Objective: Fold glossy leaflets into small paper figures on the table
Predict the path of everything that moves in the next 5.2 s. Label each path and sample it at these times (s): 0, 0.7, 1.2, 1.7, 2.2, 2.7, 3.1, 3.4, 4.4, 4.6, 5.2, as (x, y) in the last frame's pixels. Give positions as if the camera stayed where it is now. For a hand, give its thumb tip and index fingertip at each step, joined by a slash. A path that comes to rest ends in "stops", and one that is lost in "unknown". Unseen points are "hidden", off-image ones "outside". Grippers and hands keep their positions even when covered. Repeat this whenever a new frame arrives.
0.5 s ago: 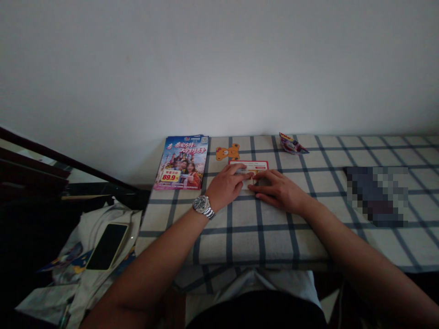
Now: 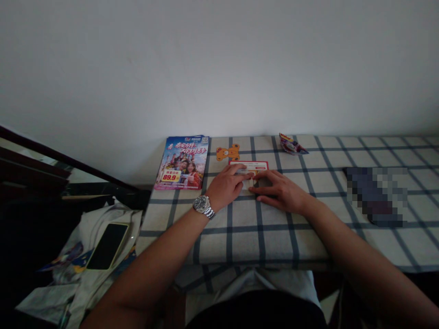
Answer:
left hand: (240, 181)/(254, 175) (241, 183)/(254, 175) (246, 187)/(253, 184) (248, 190)/(253, 186) (248, 190)/(254, 183) (251, 192)/(258, 181) (252, 193)/(257, 183) (253, 197)/(258, 186) (254, 198)/(259, 188) stops
right hand: (259, 200)/(249, 192) (259, 197)/(249, 188) (262, 188)/(254, 179) (263, 185)/(256, 181) (264, 184)/(258, 181) (266, 181)/(262, 180) (267, 180)/(261, 179) (267, 181)/(259, 177) (261, 180)/(261, 180) (261, 182)/(261, 182) (263, 173)/(264, 174)

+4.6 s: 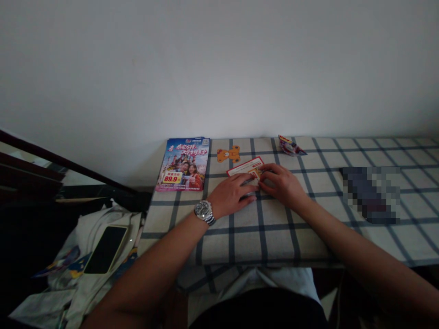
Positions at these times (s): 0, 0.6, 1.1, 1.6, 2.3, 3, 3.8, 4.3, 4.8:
right hand: (261, 183)/(260, 183) (262, 173)/(263, 175) (264, 164)/(266, 166) (265, 163)/(267, 166) (263, 168)/(264, 169) (261, 184)/(258, 170) (262, 184)/(259, 170) (260, 186)/(258, 169) (264, 184)/(259, 171)

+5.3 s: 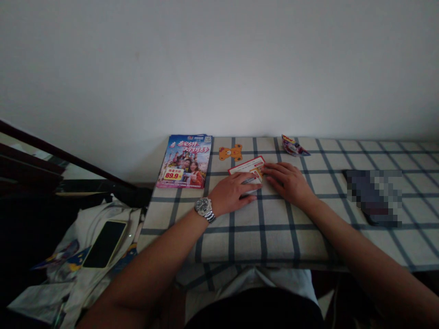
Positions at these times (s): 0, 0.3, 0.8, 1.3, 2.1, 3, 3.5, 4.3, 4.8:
left hand: (255, 198)/(262, 187) (254, 198)/(262, 188) (253, 197)/(261, 185) (252, 195)/(260, 184) (250, 195)/(259, 185) (247, 197)/(256, 184) (243, 193)/(254, 188) (245, 182)/(250, 172) (245, 178)/(248, 169)
right hand: (269, 180)/(262, 171) (266, 182)/(261, 172) (265, 185)/(257, 175) (267, 173)/(260, 170) (270, 169)/(261, 166) (263, 185)/(255, 179) (263, 185)/(256, 179) (260, 193)/(253, 188) (259, 194)/(251, 189)

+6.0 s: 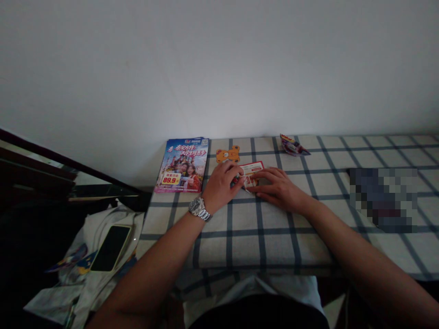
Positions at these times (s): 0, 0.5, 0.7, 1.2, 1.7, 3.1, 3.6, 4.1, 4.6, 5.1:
left hand: (244, 178)/(243, 176) (243, 188)/(251, 179) (244, 189)/(252, 179) (247, 191)/(256, 179) (248, 192)/(256, 180) (250, 197)/(257, 182) stops
right hand: (259, 195)/(247, 190) (262, 190)/(252, 184) (262, 188)/(252, 177) (260, 188)/(253, 174) (260, 187)/(253, 174) (263, 185)/(255, 178) stops

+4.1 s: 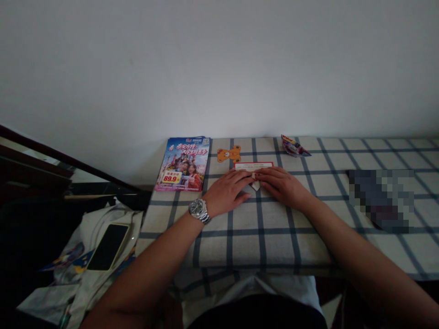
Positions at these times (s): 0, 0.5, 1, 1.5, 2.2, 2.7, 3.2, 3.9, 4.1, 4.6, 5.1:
left hand: (250, 196)/(256, 181) (250, 196)/(256, 182) (250, 196)/(257, 181) (251, 197)/(258, 187) stops

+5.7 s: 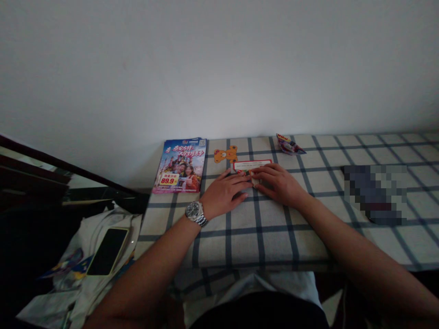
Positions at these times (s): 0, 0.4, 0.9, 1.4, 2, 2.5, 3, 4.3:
left hand: (247, 196)/(254, 186) (245, 193)/(254, 187) (244, 189)/(253, 185) (243, 188)/(251, 182) (243, 187)/(250, 182) (246, 193)/(252, 186) (242, 189)/(251, 183) (233, 181)/(243, 175)

